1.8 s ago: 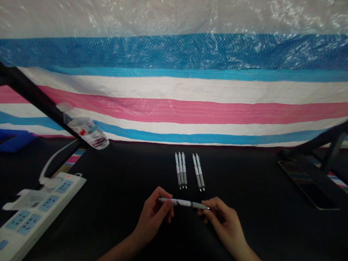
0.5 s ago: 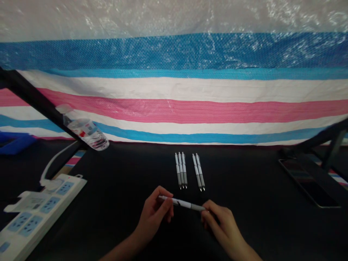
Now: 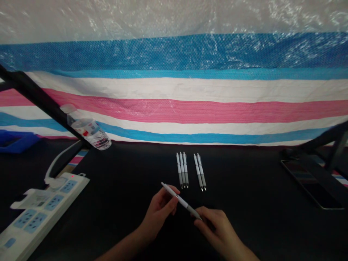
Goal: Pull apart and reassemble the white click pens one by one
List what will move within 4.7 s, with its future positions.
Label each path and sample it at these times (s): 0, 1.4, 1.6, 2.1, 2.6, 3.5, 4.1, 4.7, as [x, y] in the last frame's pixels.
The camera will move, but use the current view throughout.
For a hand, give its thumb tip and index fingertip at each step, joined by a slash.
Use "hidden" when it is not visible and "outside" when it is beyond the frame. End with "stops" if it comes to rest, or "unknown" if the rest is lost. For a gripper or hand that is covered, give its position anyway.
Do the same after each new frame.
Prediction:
white click pen with grey grip: [182, 202] [177, 202] [177, 201] [175, 198] [176, 169] stops
white click pen with grey grip: [198, 172] [198, 172] [198, 172] [198, 172] [198, 172] [197, 174] [214, 188] [190, 207]
left hand: [178, 196]/[178, 193] [179, 193]/[175, 175] [179, 192]/[174, 174] [177, 189]/[171, 171] [177, 165]/[174, 149] [180, 199]/[185, 191] [180, 203]/[181, 189] [183, 204]/[179, 207]
right hand: [193, 219]/[197, 229] [194, 223]/[186, 214] [195, 222]/[187, 214] [195, 222]/[188, 215] [196, 220]/[189, 214] [202, 198]/[195, 196] [232, 184]/[236, 192] [205, 204]/[201, 216]

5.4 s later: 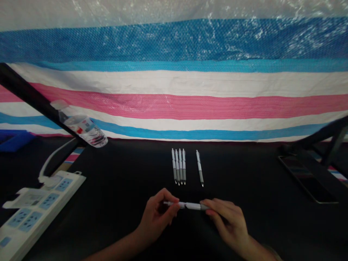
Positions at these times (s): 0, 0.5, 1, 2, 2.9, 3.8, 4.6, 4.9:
white click pen with grey grip: [188, 206] [190, 208] [187, 198] [186, 197] [184, 196] [184, 192] [185, 199] [184, 198]
left hand: [181, 203]/[176, 205] [180, 208]/[180, 210] [174, 194]/[172, 197] [173, 193]/[171, 196] [171, 191]/[170, 195] [163, 188]/[164, 192] [173, 195]/[171, 198] [171, 192]/[170, 197]
right hand: [208, 210]/[199, 205] [200, 207]/[199, 220] [207, 196]/[204, 213] [207, 193]/[209, 209] [205, 193]/[204, 203] [218, 191]/[218, 195] [206, 200]/[201, 205] [204, 201]/[202, 211]

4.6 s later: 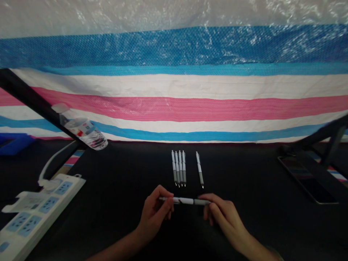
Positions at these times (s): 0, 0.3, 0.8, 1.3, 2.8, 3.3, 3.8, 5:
white click pen with grey grip: [185, 201] [184, 200] [185, 200] [184, 196] [175, 197] [174, 196] [169, 170] [171, 168]
white click pen with grey grip: [200, 170] [200, 170] [200, 170] [200, 170] [200, 170] [200, 170] [200, 170] [208, 190]
left hand: [173, 197]/[171, 200] [171, 194]/[170, 199] [171, 195]/[171, 199] [177, 195]/[173, 192] [177, 186]/[170, 172] [175, 185]/[169, 171] [173, 163]/[169, 150] [176, 208]/[181, 200]
right hand: [206, 201]/[202, 207] [204, 203]/[203, 213] [204, 206]/[200, 212] [200, 205]/[206, 223] [194, 214]/[188, 211] [194, 213]/[187, 211] [196, 209]/[191, 210] [214, 204]/[210, 203]

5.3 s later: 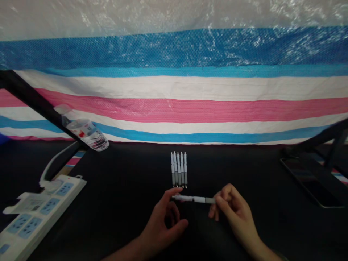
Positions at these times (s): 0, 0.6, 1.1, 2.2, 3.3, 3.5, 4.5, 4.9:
white click pen with grey grip: [197, 199] [189, 213] [186, 209] [185, 199] [187, 209] [185, 206] [185, 206] [176, 199]
left hand: [184, 219]/[182, 192] [181, 213]/[174, 217] [177, 204]/[173, 208] [170, 195]/[166, 201] [179, 205]/[172, 209] [178, 202]/[171, 207] [178, 201]/[173, 204] [175, 193]/[175, 183]
right hand: [217, 195]/[223, 203] [206, 210]/[199, 216] [206, 206]/[203, 219] [214, 199]/[212, 201] [209, 209]/[210, 229] [206, 209]/[203, 215] [203, 208]/[208, 228] [193, 221]/[189, 226]

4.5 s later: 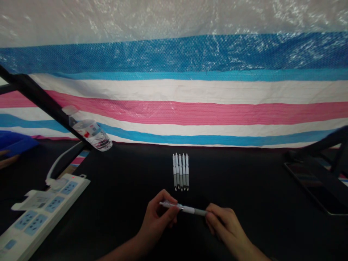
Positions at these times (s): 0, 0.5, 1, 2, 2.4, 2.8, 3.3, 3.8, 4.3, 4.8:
white click pen with grey grip: [178, 172] [178, 172] [178, 172] [178, 172] [178, 172] [178, 172] [178, 172] [180, 172] [190, 176] [192, 177]
white click pen with grey grip: [175, 172] [175, 172] [175, 172] [175, 172] [175, 172] [175, 172] [175, 172] [177, 171] [187, 176] [189, 176]
white click pen with grey grip: [186, 209] [178, 201] [176, 202] [174, 201] [170, 181] [171, 172] [171, 172] [174, 172] [184, 177] [186, 176]
white click pen with grey grip: [181, 172] [181, 172] [181, 172] [181, 172] [181, 172] [181, 172] [181, 172] [183, 172] [194, 176] [196, 177]
white click pen with grey grip: [184, 172] [184, 172] [184, 172] [184, 172] [184, 172] [184, 172] [184, 172] [186, 172] [198, 177] [199, 177]
white click pen with grey grip: [187, 172] [187, 172] [187, 172] [187, 172] [187, 172] [187, 172] [187, 172] [190, 172] [201, 177] [203, 178]
left hand: [179, 204]/[174, 206] [177, 195]/[176, 185] [178, 191]/[171, 176] [175, 188]/[167, 176] [172, 172]/[166, 158] [171, 164]/[169, 152] [172, 189]/[177, 170] [178, 191]/[183, 177] [190, 197]/[196, 183] [193, 197]/[199, 184]
right hand: [204, 211]/[210, 231] [194, 224]/[190, 228] [195, 222]/[188, 222] [195, 214]/[190, 219] [197, 214]/[190, 218] [197, 213]/[191, 217] [203, 202]/[196, 200] [210, 190]/[204, 189] [206, 194]/[200, 184] [203, 197]/[196, 184]

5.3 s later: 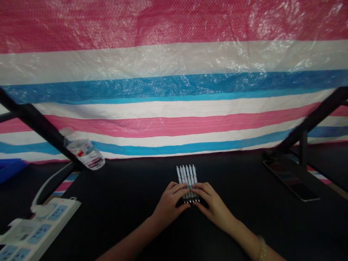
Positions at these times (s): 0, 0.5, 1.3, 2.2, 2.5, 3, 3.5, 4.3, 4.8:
white click pen with grey grip: [180, 185] [180, 184] [180, 184] [180, 184] [180, 184] [177, 187] [183, 192] [180, 201] [179, 203]
left hand: [188, 206]/[192, 191] [185, 205]/[189, 189] [183, 204]/[187, 188] [176, 191]/[185, 185] [175, 189]/[183, 188] [176, 189]/[181, 193] [186, 207]/[194, 207] [182, 192]/[182, 193] [180, 191]/[182, 189]
right hand: [197, 201]/[189, 191] [197, 202]/[191, 190] [201, 203]/[192, 189] [202, 199]/[194, 190] [203, 197]/[196, 190] [202, 194]/[196, 189] [189, 206]/[185, 217] [182, 219]/[183, 234] [184, 216]/[180, 227]

